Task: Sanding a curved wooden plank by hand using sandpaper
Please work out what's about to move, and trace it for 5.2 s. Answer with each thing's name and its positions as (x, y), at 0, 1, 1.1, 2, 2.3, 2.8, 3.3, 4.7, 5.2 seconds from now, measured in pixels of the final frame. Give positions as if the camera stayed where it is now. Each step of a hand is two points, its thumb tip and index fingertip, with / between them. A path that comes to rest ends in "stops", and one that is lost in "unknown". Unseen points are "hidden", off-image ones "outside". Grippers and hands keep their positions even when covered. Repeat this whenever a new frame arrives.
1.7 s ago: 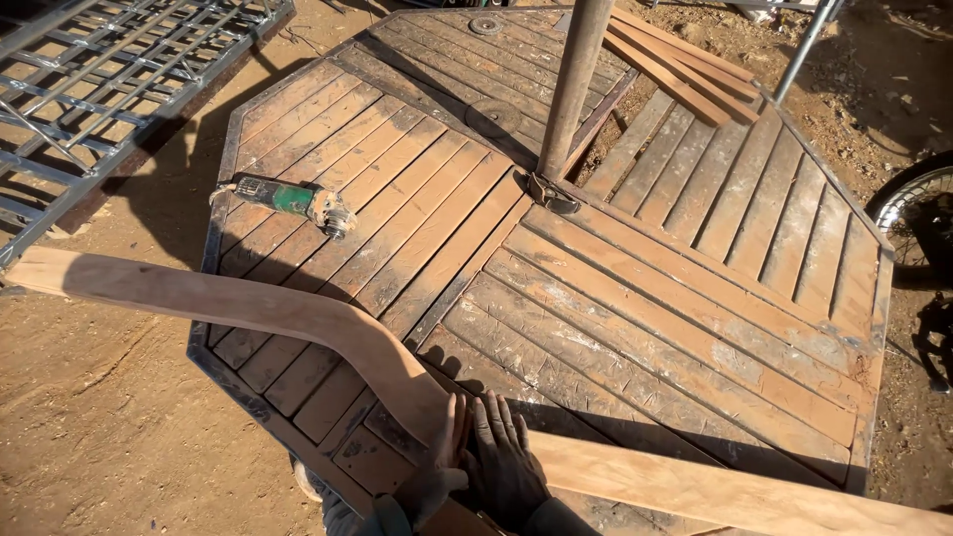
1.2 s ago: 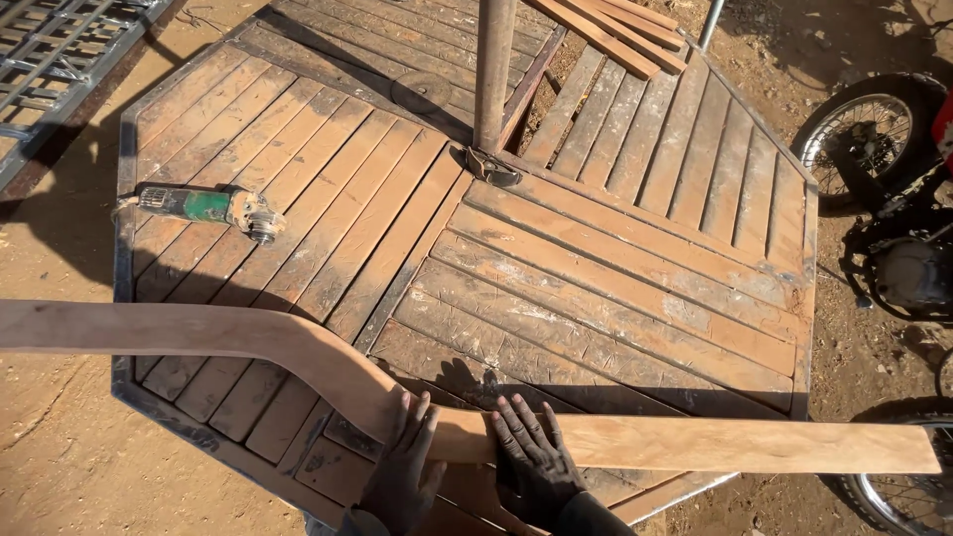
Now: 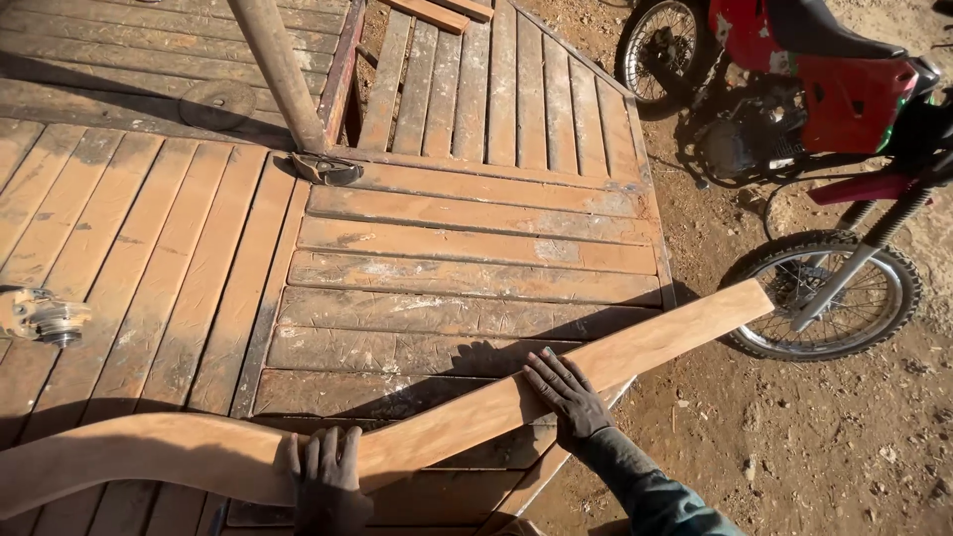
long curved wooden plank: (290, 466) (298, 447) (303, 446) (298, 446) (295, 445) (304, 441) (297, 441) (304, 437) (310, 432)
small green sandpaper piece: (545, 372) (467, 392) (480, 383) (589, 330) (444, 393) (438, 378) (486, 345) (616, 299) (621, 288)
left hand: (396, 479)/(353, 429) (392, 461)/(371, 387) (390, 463)/(367, 388) (370, 461)/(370, 389) (389, 461)/(366, 391) (394, 457)/(371, 390) (382, 424)/(370, 387) (390, 459)/(372, 387) (397, 465)/(375, 385)
right hand: (558, 415)/(526, 368) (489, 438)/(464, 407) (501, 411)/(482, 397) (599, 382)/(578, 333) (483, 438)/(440, 415) (465, 440)/(419, 396) (502, 409)/(466, 356) (628, 349)/(611, 309) (656, 336)/(621, 292)

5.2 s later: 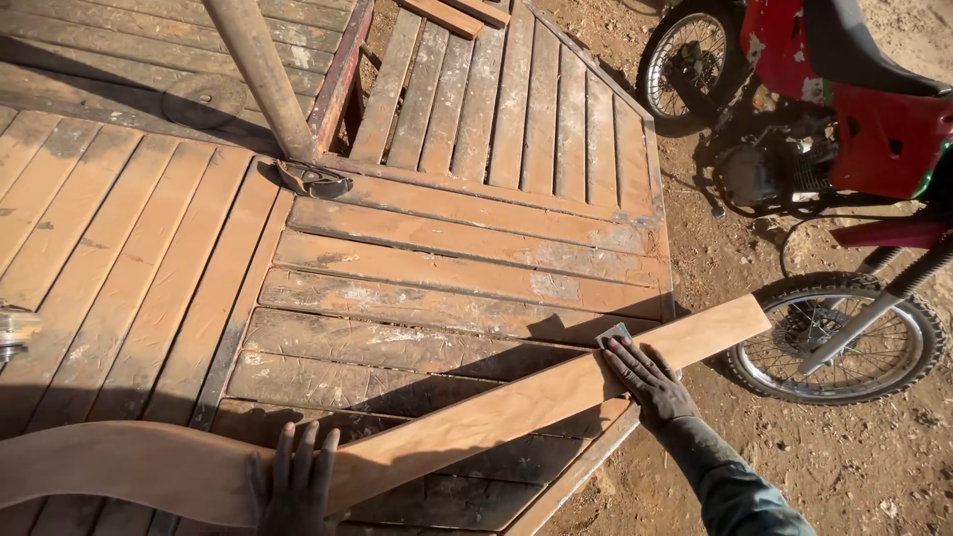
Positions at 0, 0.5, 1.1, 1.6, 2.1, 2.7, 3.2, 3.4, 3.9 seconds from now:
long curved wooden plank: (253, 484) (268, 462) (260, 510) (299, 502) (298, 507) (306, 506) (296, 502) (296, 506) (222, 519)
small green sandpaper piece: (614, 338) (668, 326) (366, 465) (62, 498) (117, 484) (162, 464) (245, 483) (66, 442) outside
left hand: (352, 519)/(330, 435) (340, 448)/(353, 414) outside/(334, 469) (150, 527)/(96, 496) (183, 521)/(137, 486) (216, 499)/(175, 462) outside/(240, 487) (123, 480)/(86, 446) outside
right hand: (648, 395)/(612, 345) (651, 400)/(652, 331) (379, 498)/(382, 416) (365, 474)/(364, 432) (339, 473)/(349, 455) (350, 464)/(348, 453) (354, 461)/(348, 449) (351, 463)/(348, 450) (237, 503)/(233, 462)

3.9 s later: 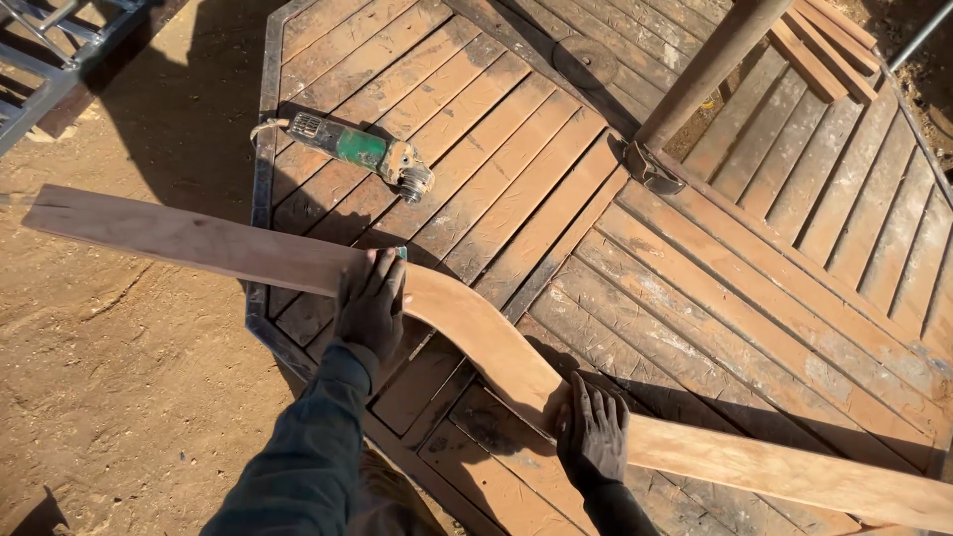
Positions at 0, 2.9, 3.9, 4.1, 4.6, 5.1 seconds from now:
long curved wooden plank: (554, 405) (474, 328) (537, 393) (543, 396) (553, 406) (563, 409)
small green sandpaper piece: (396, 256) (282, 210) (428, 274) (292, 212) (419, 269) (186, 206)
left hand: (409, 297)/(407, 263) (299, 257)/(283, 211) (405, 315)/(439, 288) (292, 255)/(297, 220) (420, 321)/(423, 279) (208, 252)/(191, 213)
right hand: (570, 400)/(577, 368) (464, 307)/(484, 283) (434, 323)/(460, 265) (427, 319)/(464, 265) (421, 323)/(470, 268) (457, 344)/(495, 292)

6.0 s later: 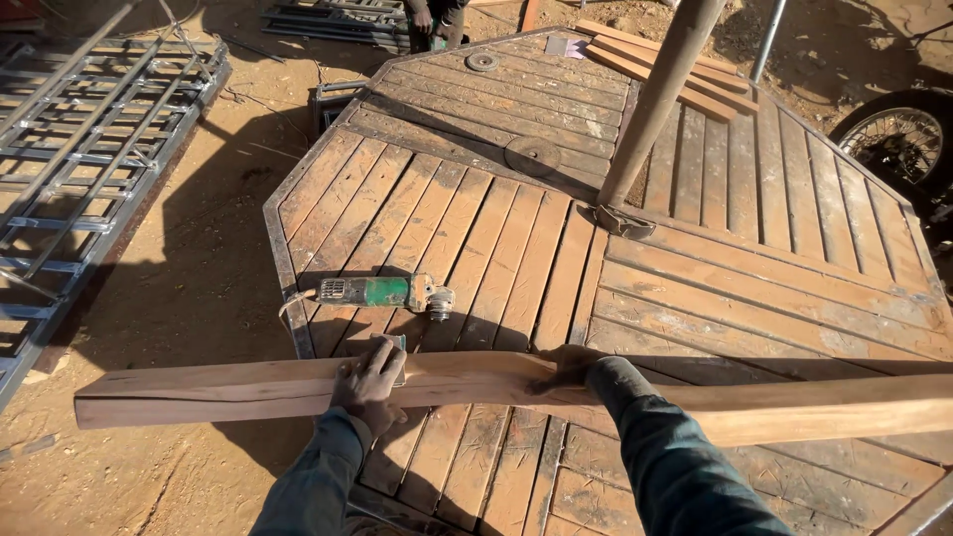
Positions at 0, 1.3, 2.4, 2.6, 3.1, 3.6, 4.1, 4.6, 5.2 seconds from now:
long curved wooden plank: (670, 412) (641, 356) (649, 355) (649, 352) (631, 357) (618, 350) (646, 352) stops
small green sandpaper piece: (393, 347) (411, 354) (470, 356) (396, 346) (334, 339) (142, 309) (379, 340) (127, 310) (380, 335)
left hand: (408, 410)/(400, 350) (406, 382)/(409, 338) (493, 409)/(474, 355) (414, 375)/(390, 333) (384, 368)/(356, 329) (192, 302)/(120, 303) (414, 369)/(383, 333) (171, 303)/(109, 308) (403, 366)/(375, 328)
right hand: (520, 399)/(534, 359) (530, 358)/(537, 357) (487, 376)/(498, 336) (474, 384)/(496, 335) (479, 383)/(496, 332) (475, 383)/(490, 334) (477, 381)/(493, 332) (476, 380)/(492, 332) (480, 379)/(499, 328)

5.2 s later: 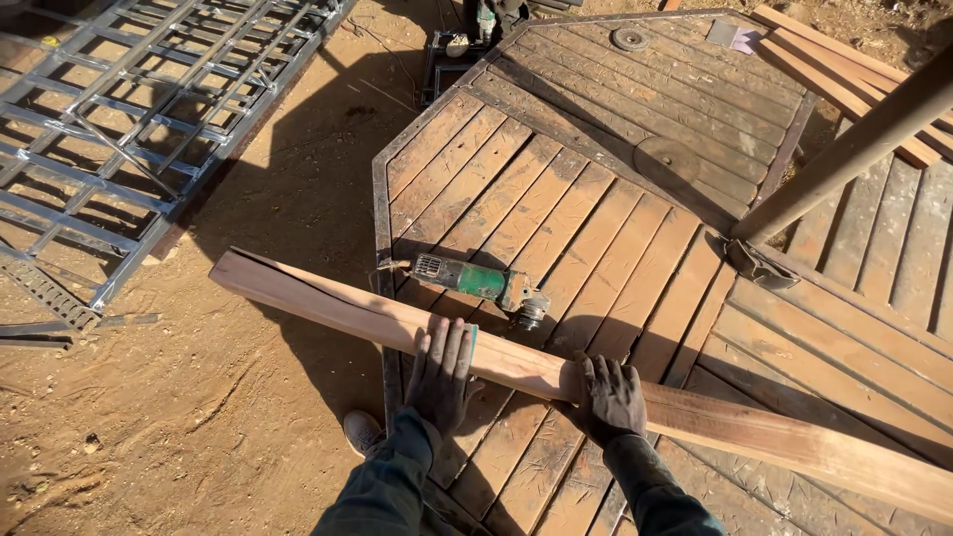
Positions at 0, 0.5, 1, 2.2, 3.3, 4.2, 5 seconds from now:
long curved wooden plank: (767, 439) (764, 442) (758, 440) (750, 432) (741, 423) (737, 426) (734, 428)
small green sandpaper piece: (471, 341) (430, 340) (510, 361) (673, 404) (594, 364) (548, 345) (492, 336)
left hand: (486, 379)/(469, 334) (440, 370)/(428, 333) (517, 434)/(533, 373) (468, 376)/(462, 312) (465, 372)/(458, 311) (448, 366)/(458, 314) (450, 338)/(456, 310)
right hand: (554, 403)/(587, 355) (548, 402)/(578, 354) (501, 423)/(505, 355) (631, 431)/(638, 387) (551, 403)/(562, 353) (529, 367)/(521, 339) (470, 376)/(462, 340)

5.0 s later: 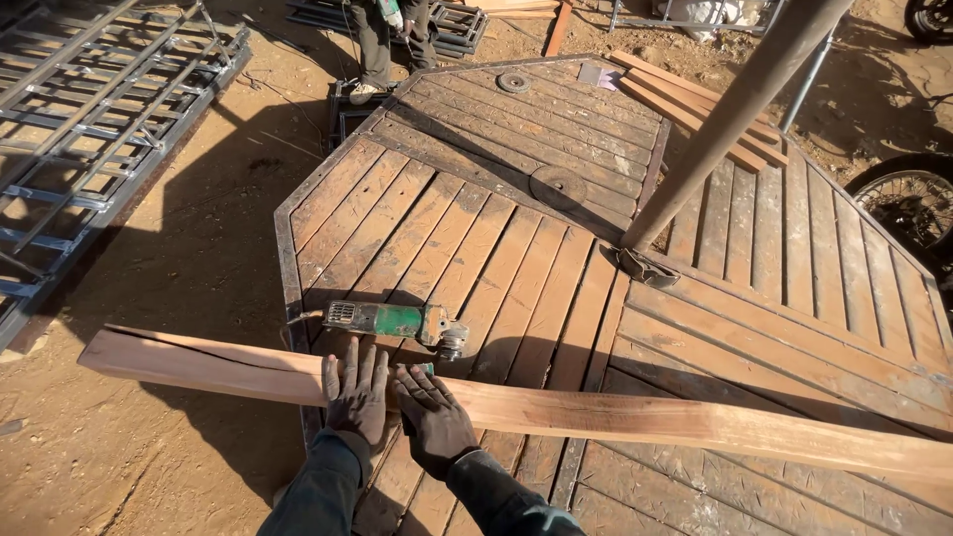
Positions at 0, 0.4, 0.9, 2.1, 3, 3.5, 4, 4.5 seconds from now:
long curved wooden plank: (655, 420) (643, 419) (619, 417) (634, 413) (620, 425) (663, 485) (650, 497) (657, 460)
small green sandpaper piece: (424, 372) (735, 418) (654, 396) (741, 412) (644, 401) hidden hidden hidden
left hand: (383, 381)/(386, 351) (399, 420)/(387, 354) (397, 421)/(386, 355) (393, 420)/(380, 356) (386, 427)/(378, 365) (383, 397)/(388, 399) (402, 469)/(383, 403) (404, 442)/(407, 399)
right hand: (406, 417)/(393, 381) (696, 455)/(703, 409) (653, 451)/(628, 404) (692, 446)/(716, 408) (628, 422)/(614, 397) (753, 531)/(724, 465) outside/(714, 479) (731, 510)/(702, 441)

